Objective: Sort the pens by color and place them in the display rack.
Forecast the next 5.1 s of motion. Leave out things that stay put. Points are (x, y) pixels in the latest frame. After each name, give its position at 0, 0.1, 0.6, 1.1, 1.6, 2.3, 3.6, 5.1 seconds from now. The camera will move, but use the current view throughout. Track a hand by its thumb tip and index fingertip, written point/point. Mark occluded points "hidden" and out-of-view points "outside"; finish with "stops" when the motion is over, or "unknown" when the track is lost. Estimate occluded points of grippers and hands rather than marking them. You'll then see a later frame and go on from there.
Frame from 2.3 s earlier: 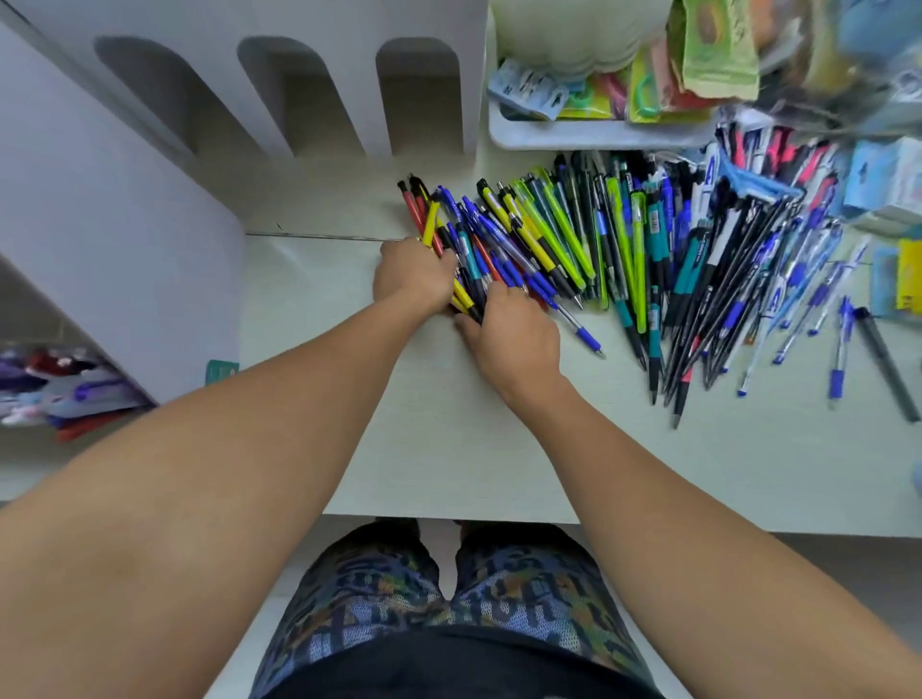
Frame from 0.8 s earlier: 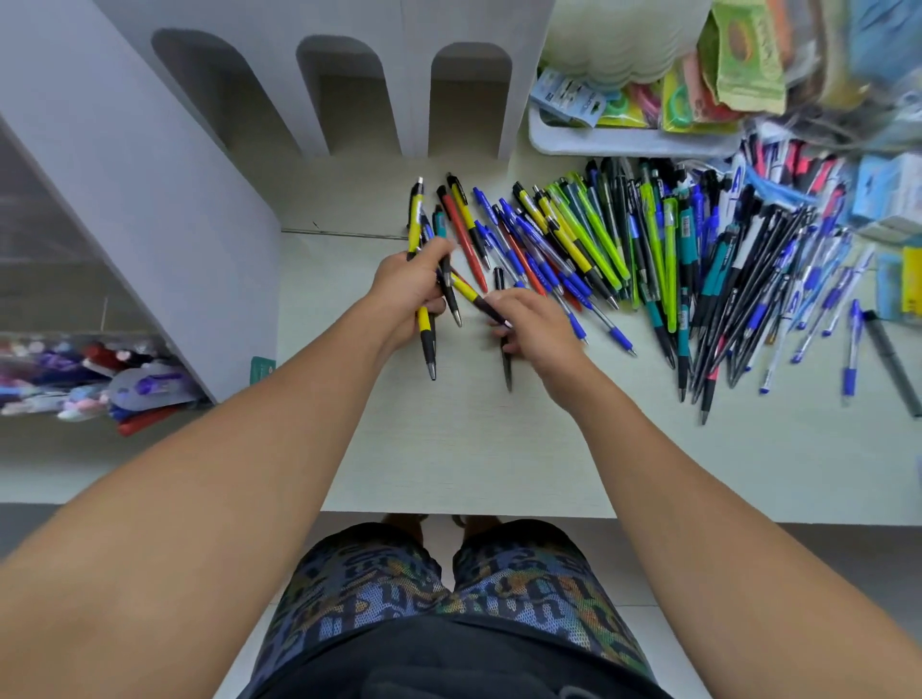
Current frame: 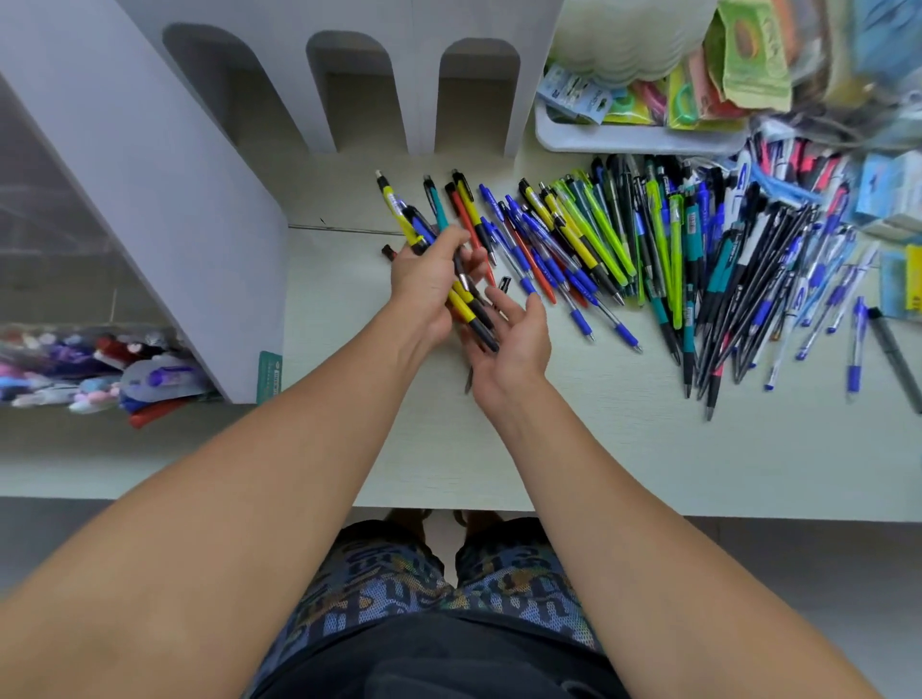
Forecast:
bunch of yellow and black pens: (444, 281) (442, 280) (429, 299) (436, 311) (440, 309) (318, 266) outside outside
teal and black pen: (441, 219) (432, 222) (459, 256) (467, 286) hidden hidden hidden hidden
blue pen with black grip: (425, 233) (420, 236) (443, 253) (455, 294) (435, 268) (262, 193) outside hidden
left hand: (470, 240)/(462, 246) (471, 242)/(463, 246) (477, 270)/(468, 279) (492, 321)/(480, 304) (480, 270)/(468, 278) (324, 180)/(307, 221) outside outside
right hand: (524, 293)/(479, 294) (522, 276)/(478, 285) (513, 241)/(478, 271) (467, 197)/(454, 184) (501, 209)/(492, 221) (280, 395)/(374, 311) outside outside

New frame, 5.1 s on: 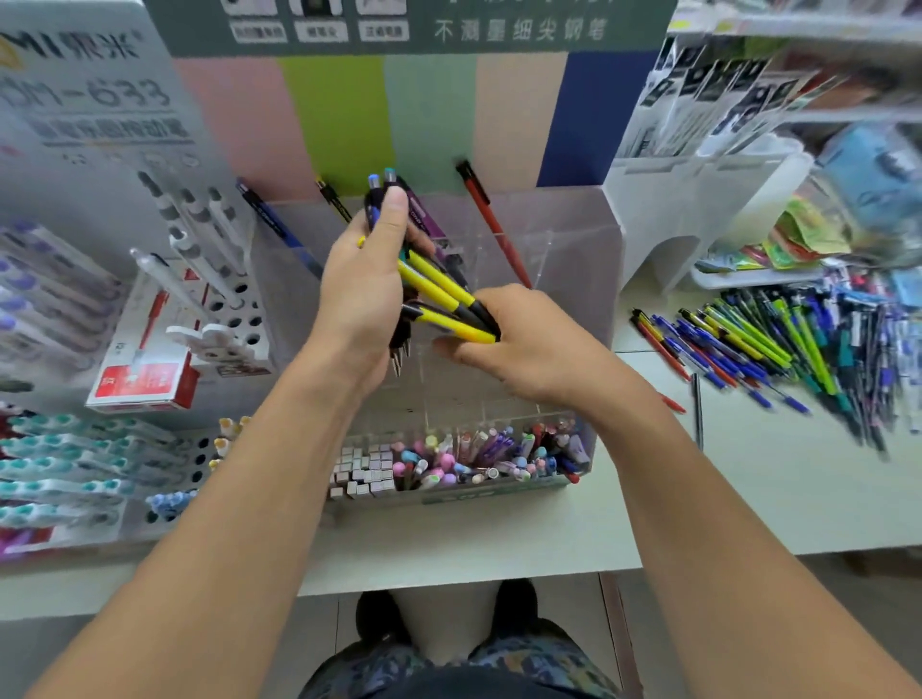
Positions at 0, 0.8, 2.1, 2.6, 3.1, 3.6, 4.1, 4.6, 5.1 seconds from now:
bunch of yellow and black pens: (439, 295) (434, 156) (336, 234) stops
teal and black pen: (376, 223) (302, 239) (379, 298) (585, 133) (568, 178) (555, 210) stops
blue pen with black grip: hidden (272, 246) (351, 305) (430, 299) (448, 266) (311, 290) (288, 253) (266, 213) (265, 240)
yellow and black pen: hidden hidden (339, 278) (418, 300) (436, 270) (410, 111) (364, 227) stops
left hand: (392, 190)/(418, 243) (251, 159)/(304, 203) (363, 257)/(372, 257) (431, 266)/(457, 254) (457, 285)/(472, 278) (320, 284)/(341, 273) (303, 251)/(285, 246) (217, 240)/(182, 203) (468, 286)/(452, 285)
right hand: (431, 344)/(468, 349) (400, 171)/(429, 228) (363, 230)/(394, 267) (595, 83)/(590, 101) (504, 168)/(517, 168) (426, 50)/(433, 55) (283, 177)/(313, 171) (243, 171)/(249, 148) (558, 182)/(545, 248)

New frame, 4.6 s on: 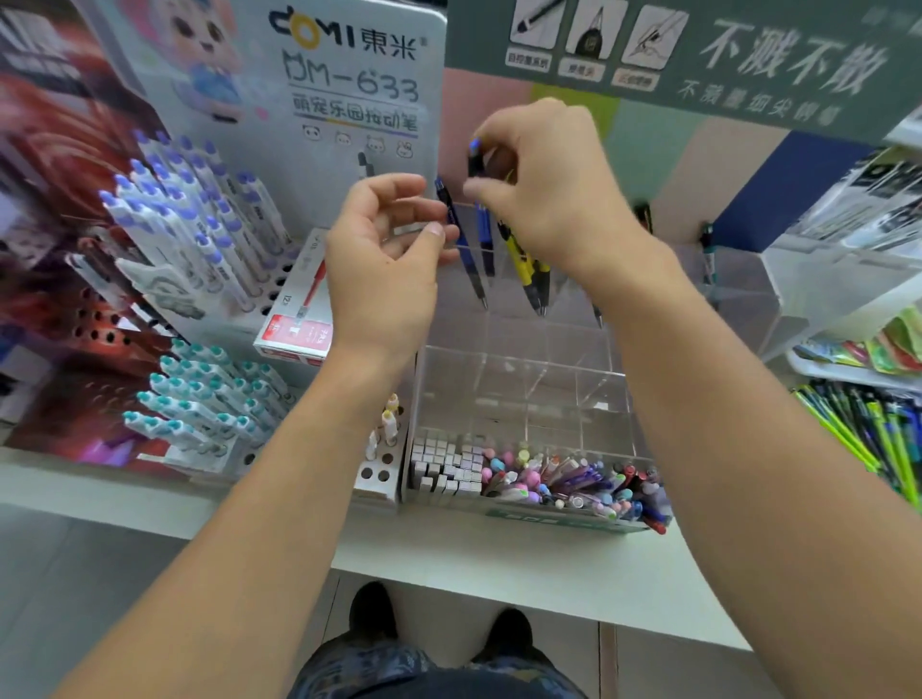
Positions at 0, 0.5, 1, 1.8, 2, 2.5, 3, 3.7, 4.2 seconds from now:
blue pen with black grip: (483, 213) (483, 238) hidden hidden hidden hidden hidden hidden hidden
bunch of clear blue pens: hidden hidden (807, 442) (790, 433) (793, 443) (791, 449) (781, 450) (737, 493) (766, 503)
yellow and black pen: hidden hidden (778, 414) (772, 402) (767, 401) (781, 419) (785, 409) (767, 455) (807, 470)
red pen with black clip: (720, 457) (720, 457) (720, 457) (728, 404) (728, 406) (727, 414) (733, 424) (715, 472) (753, 484)
red pen with black clip: (743, 421) (743, 421) (743, 421) (729, 396) (728, 396) (739, 406) (737, 422) (720, 449) (756, 461)
slim black pen: hidden hidden (788, 502) (788, 502) (788, 502) (788, 502) (772, 500) (750, 498) (787, 483)
left hand: (432, 228)/(423, 190) (649, 321)/(640, 317) (790, 509)/(727, 477) (775, 435)/(718, 422) (763, 434)/(723, 416) (743, 433)/(744, 435) (771, 434)/(754, 438) (737, 489)/(719, 493) (770, 503)/(756, 503)
right hand: (467, 172)/(474, 153) (768, 246)/(724, 302) (797, 508)/(824, 534) (783, 469)/(799, 457) (776, 469)/(799, 476) (770, 468)/(788, 480) (758, 474)/(753, 480) (752, 470)/(764, 462) (761, 428)/(755, 443)

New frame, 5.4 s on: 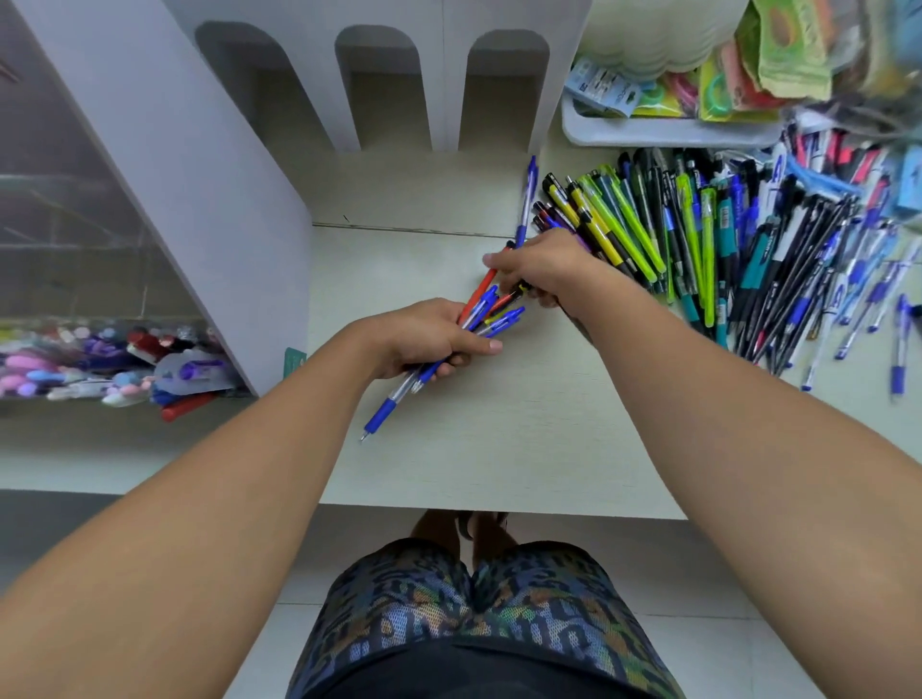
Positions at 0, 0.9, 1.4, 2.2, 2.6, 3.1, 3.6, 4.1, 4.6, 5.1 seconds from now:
bunch of clear blue pens: (447, 346) (473, 310) (500, 308) (435, 273) (398, 245) (417, 268) (261, 234) outside outside outside
yellow and black pen: hidden (497, 231) hidden hidden hidden (396, 244) (188, 200) hidden hidden hidden
red pen with black clip: hidden hidden hidden hidden (371, 232) (373, 291) (189, 258) outside outside outside
red pen with black clip: (477, 295) (491, 313) (506, 246) (441, 209) (386, 206) (386, 257) (216, 206) outside outside outside
slim black pen: (555, 295) (507, 334) (541, 333) (427, 343) (339, 392) (344, 380) outside hidden hidden hidden
left hand: (498, 346)/(473, 339) (524, 292)/(518, 297) (549, 285)/(546, 288) (479, 271)/(475, 269) (440, 279)/(429, 246) (436, 263)/(432, 267) (228, 201)/(284, 232) outside outside outside
right hand: (488, 251)/(504, 273) (518, 233)/(510, 211) (526, 202)/(509, 219) (474, 206)/(486, 248) (379, 232)/(398, 238) (414, 238)/(397, 217) (258, 167)/(231, 167) outside outside outside

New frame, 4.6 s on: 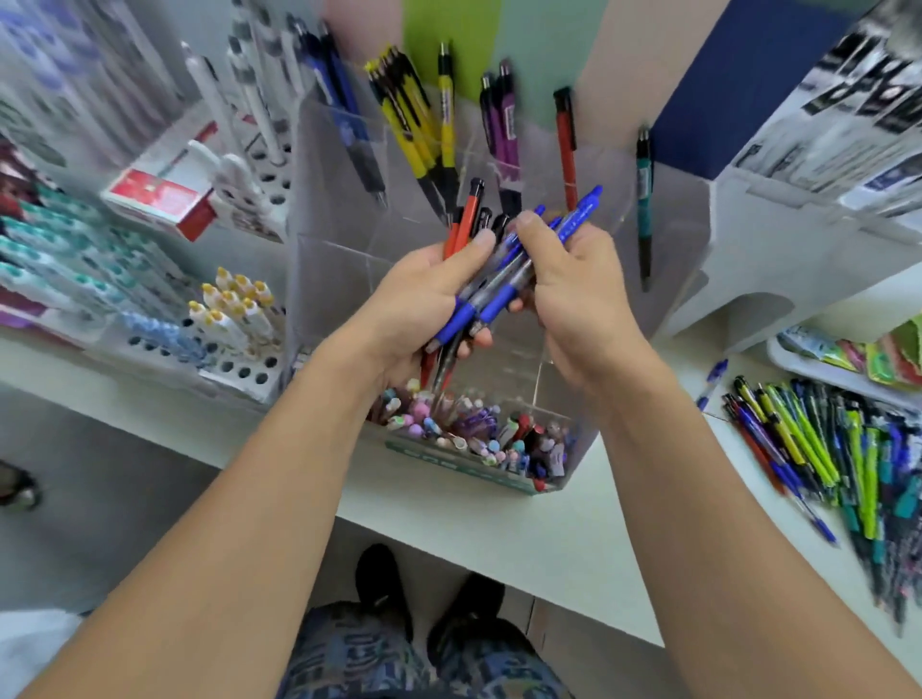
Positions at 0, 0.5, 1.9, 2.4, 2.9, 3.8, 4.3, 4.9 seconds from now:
bunch of clear blue pens: (516, 267) (487, 206) (340, 203) stops
yellow and black pen: hidden hidden (276, 228) (360, 232) (427, 200) (445, 129) (426, 119) (426, 119)
red pen with black clip: (449, 252) (378, 215) (267, 261) (350, 329) (405, 224) (406, 268) (498, 273) (649, 233)
red pen with black clip: (464, 238) (388, 206) (274, 259) (333, 273) (386, 231) (376, 258) (455, 265) (536, 266)
slim black pen: (487, 245) (411, 183) (296, 241) (340, 298) (441, 224) (385, 285) (468, 278) (536, 242)
left hand: (497, 229)/(515, 271) (437, 186)/(438, 205) (312, 261)/(313, 247) (388, 249)/(401, 250) (446, 269)/(439, 254) (428, 233)/(437, 230) (513, 232)/(536, 238) (557, 263)/(556, 240)
right hand: (522, 217)/(509, 249) (472, 171)/(462, 202) (322, 222)/(347, 209) (371, 199)/(379, 206) (434, 131)/(442, 145) (426, 92)/(432, 53) (528, 196)/(520, 231) (686, 161)/(654, 197)

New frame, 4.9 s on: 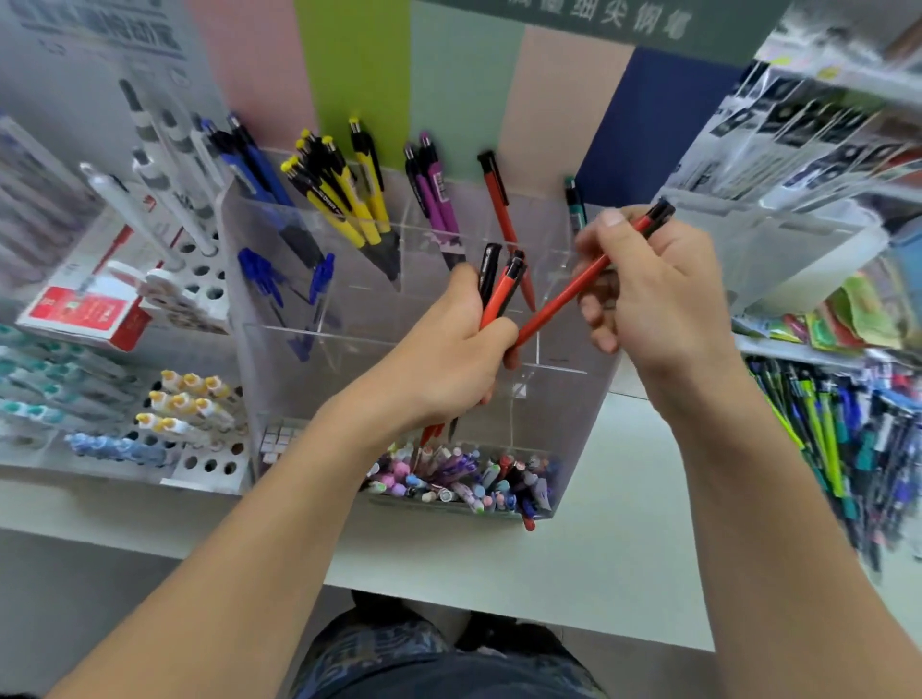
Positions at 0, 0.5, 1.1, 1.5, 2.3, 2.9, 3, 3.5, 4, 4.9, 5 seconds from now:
red pen with black clip: (588, 277) (541, 330) (534, 168) (557, 209) (527, 217) (507, 224) (507, 224) (507, 224) hidden hidden hidden
red pen with black clip: (487, 317) (515, 293) (508, 186) (531, 226) (512, 232) (498, 236) (498, 236) (498, 236) hidden hidden hidden
slim black pen: (483, 295) (489, 279) (421, 309) (430, 311) (394, 228) (337, 290) (337, 290) (337, 290) hidden hidden hidden
bunch of green, yellow and blue pens: (747, 413) (747, 413) (747, 413) (747, 413) (747, 413) (747, 413) (747, 413) (747, 413) (750, 409) (693, 404) (689, 405)
left hand: (506, 317)/(502, 294) (526, 306)/(508, 274) (429, 280)/(460, 283) (435, 281)/(452, 269) (307, 242)/(277, 228) (315, 305)/(306, 253) (313, 307)/(294, 258) (631, 368)/(619, 379) (716, 421)/(681, 392) (704, 412)/(687, 424) (686, 412)/(671, 423)
right hand: (609, 212)/(586, 251) (520, 252)/(522, 293) (501, 122)/(512, 118) (535, 188)/(561, 201) (387, 189)/(386, 211) (357, 289)/(357, 290) (358, 289)/(358, 284) (645, 339)/(637, 364) (753, 453)/(784, 422) (700, 443)/(721, 424) (697, 448)/(726, 417)

